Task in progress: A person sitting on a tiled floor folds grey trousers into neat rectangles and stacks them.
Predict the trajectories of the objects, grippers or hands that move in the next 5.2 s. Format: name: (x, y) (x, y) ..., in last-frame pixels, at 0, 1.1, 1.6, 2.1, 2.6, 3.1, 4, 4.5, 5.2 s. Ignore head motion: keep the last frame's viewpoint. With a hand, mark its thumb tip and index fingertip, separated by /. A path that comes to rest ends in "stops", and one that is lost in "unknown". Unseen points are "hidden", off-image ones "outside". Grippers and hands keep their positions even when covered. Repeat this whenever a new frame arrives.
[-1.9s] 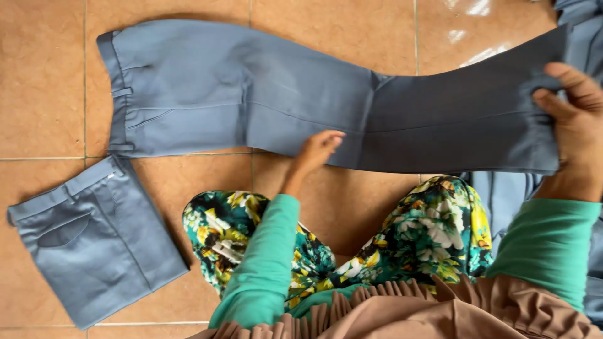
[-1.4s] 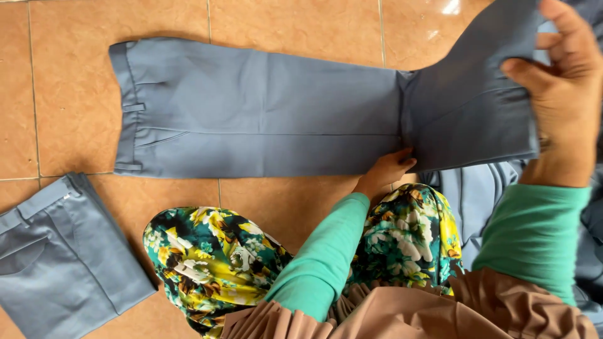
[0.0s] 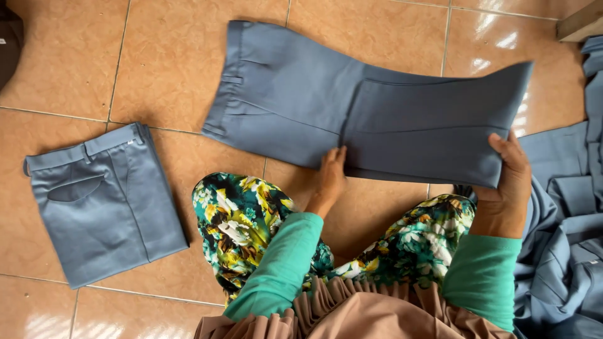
grey trousers: (353, 118) (357, 143) (354, 141) (343, 145) (292, 140) (352, 129) (289, 171) (4, 259) (80, 246)
left hand: (338, 169)/(345, 148) (306, 160)/(298, 153) (298, 167)/(282, 155) (303, 169)/(291, 164) (310, 173)/(319, 170) (353, 186)/(344, 198) (258, 210)/(254, 199) (106, 295)/(95, 291) (134, 281)/(123, 292)
right hand: (492, 143)/(489, 115) (371, 184)/(376, 157) (366, 190)/(375, 163) (347, 208)/(362, 165) (357, 203)/(363, 171) (368, 184)/(373, 178) (371, 88)/(369, 81) (81, 120)/(84, 105) (137, 174)/(118, 142)

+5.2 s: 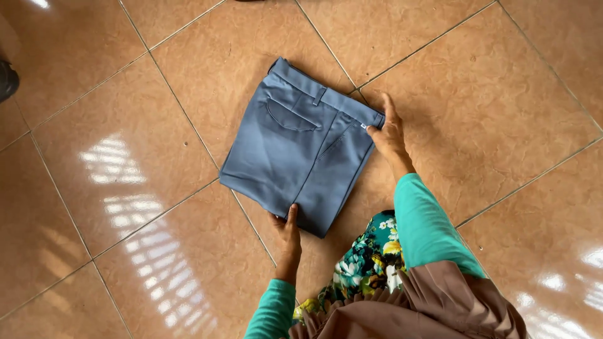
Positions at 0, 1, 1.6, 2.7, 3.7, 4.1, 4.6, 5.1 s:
grey trousers: (301, 146) (329, 162) stops
left hand: (294, 200)/(271, 195) (299, 212)/(274, 185) (371, 177)/(360, 154) (486, 212)/(482, 187) outside outside outside outside
right hand: (367, 128)/(385, 96) (388, 175)/(402, 150) (393, 179)/(406, 156) (506, 241)/(535, 231) outside outside outside outside

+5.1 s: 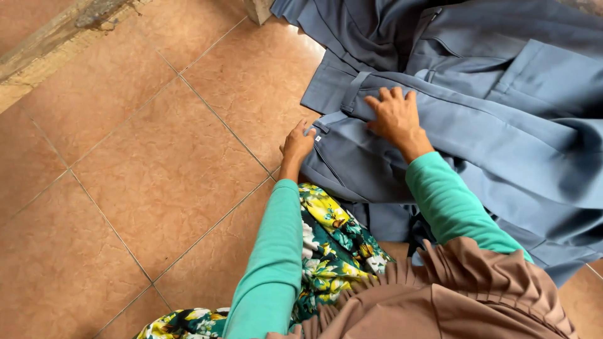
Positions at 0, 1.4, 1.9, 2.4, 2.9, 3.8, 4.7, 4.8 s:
grey trousers: (481, 151) (438, 149) (368, 149) (296, 171) (210, 223) (152, 273) (137, 291) (123, 297)
left hand: (313, 131)/(305, 121) (282, 89)/(285, 88) (220, 168)/(224, 167) (167, 258)/(172, 248) (134, 320)/(126, 323) (159, 328)/(126, 324) (155, 327)/(131, 337) (112, 337)/outside
right hand: (371, 125)/(370, 102) (380, 129)/(394, 125) (340, 168)/(342, 166) (276, 201)/(276, 201) (198, 274)/(202, 270) (216, 277)/(212, 274) (254, 208)/(239, 200) (253, 206)/(241, 193)

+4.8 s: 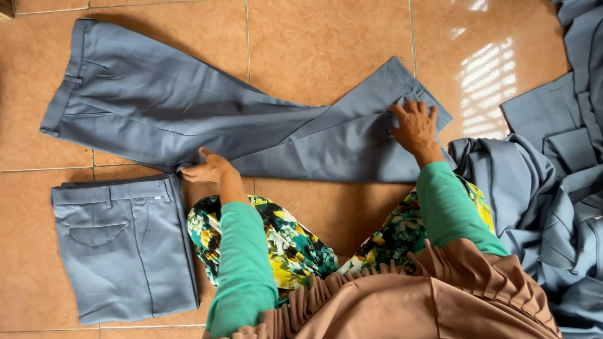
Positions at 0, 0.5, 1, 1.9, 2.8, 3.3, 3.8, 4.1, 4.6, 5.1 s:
grey trousers: (253, 127) (250, 128) (251, 129) (254, 126) (284, 110) (288, 105) (286, 108) (309, 114) (300, 118) (273, 116)
left hand: (202, 149)/(182, 166) (274, 146)/(277, 143) (291, 153)/(289, 150) (297, 155)/(290, 145) (321, 158)/(325, 168) (316, 145)/(315, 154) (324, 154)/(327, 177) (355, 160)/(350, 143) (375, 149)/(379, 147) (294, 144)/(281, 138)
right hand: (391, 131)/(392, 112) (410, 127)/(427, 103) (416, 111)/(424, 101) (418, 82)/(416, 73) (497, 149)/(501, 139) (490, 152)/(497, 139) (484, 149)/(497, 135) (536, 144)/(530, 137) (410, 114)/(418, 84) (387, 147)/(395, 133)

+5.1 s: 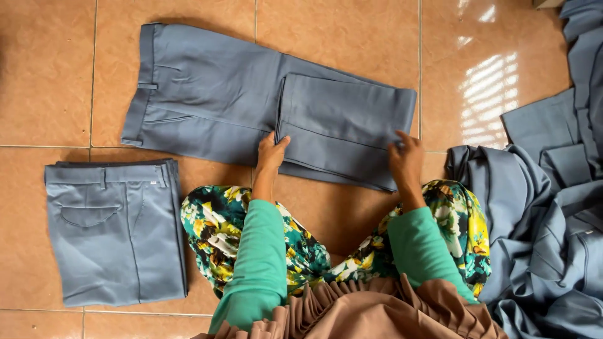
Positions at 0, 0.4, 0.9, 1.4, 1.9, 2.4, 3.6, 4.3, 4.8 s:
grey trousers: (273, 108) (274, 103) (313, 112) (318, 124) (328, 123) (340, 119) (327, 120) stops
left hand: (292, 138)/(279, 131) (276, 150)/(269, 128) (312, 164)/(312, 141) (367, 193)/(359, 203) (366, 199)/(365, 201) (296, 132)/(285, 136) (311, 144)/(300, 124) (306, 145)/(300, 125) (304, 146)/(298, 126)
right hand: (386, 146)/(394, 133) (394, 150)/(404, 151) (445, 134)/(451, 137) (334, 102)/(339, 105) (352, 159)/(350, 139) (371, 167)/(376, 145) (353, 143)/(361, 123) (355, 86)/(362, 64) (335, 91)/(336, 70)

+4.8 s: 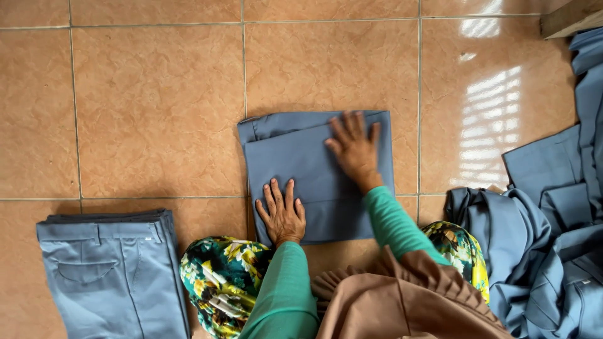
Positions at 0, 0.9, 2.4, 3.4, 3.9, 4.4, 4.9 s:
grey trousers: (317, 175) (317, 175) (272, 240) (322, 189) (321, 195) (324, 190) (318, 208)
left hand: (297, 199)/(291, 179) (298, 199)/(292, 180) (253, 269)/(228, 247) (269, 224)/(246, 222) (337, 251)/(333, 228) (336, 259)/(331, 266) (323, 271)/(311, 259)
right hand: (329, 140)/(331, 119) (349, 199)/(358, 179) (341, 263)/(338, 240) (370, 233)/(379, 218) (342, 240)/(349, 218) (359, 233)/(394, 212) (364, 220)/(376, 214)

